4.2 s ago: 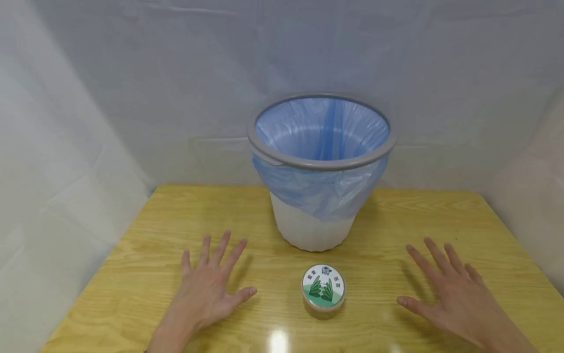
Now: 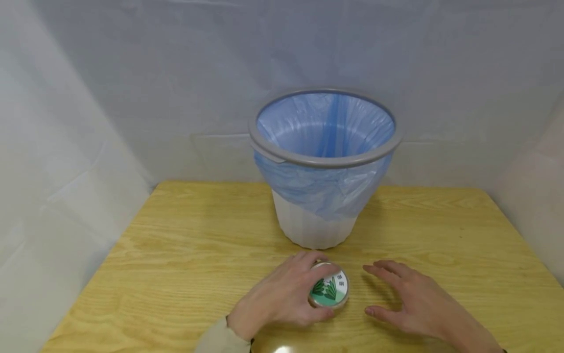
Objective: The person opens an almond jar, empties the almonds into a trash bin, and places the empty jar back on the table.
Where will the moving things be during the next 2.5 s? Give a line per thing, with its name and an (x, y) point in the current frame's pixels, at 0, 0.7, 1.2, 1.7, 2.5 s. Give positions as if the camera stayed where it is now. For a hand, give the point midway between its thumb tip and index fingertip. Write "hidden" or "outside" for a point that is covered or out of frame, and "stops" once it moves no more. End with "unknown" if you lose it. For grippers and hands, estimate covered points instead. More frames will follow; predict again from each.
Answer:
clear plastic almond jar: (327, 299) (327, 298) (334, 291) (340, 283) (346, 285)
jar lid with green and white label: (327, 285) (325, 284) (328, 280) stops
left hand: (329, 286) (327, 285) (330, 279) (329, 273) (327, 276)
right hand: (355, 283) (353, 284) (347, 284) (340, 281) (333, 283)

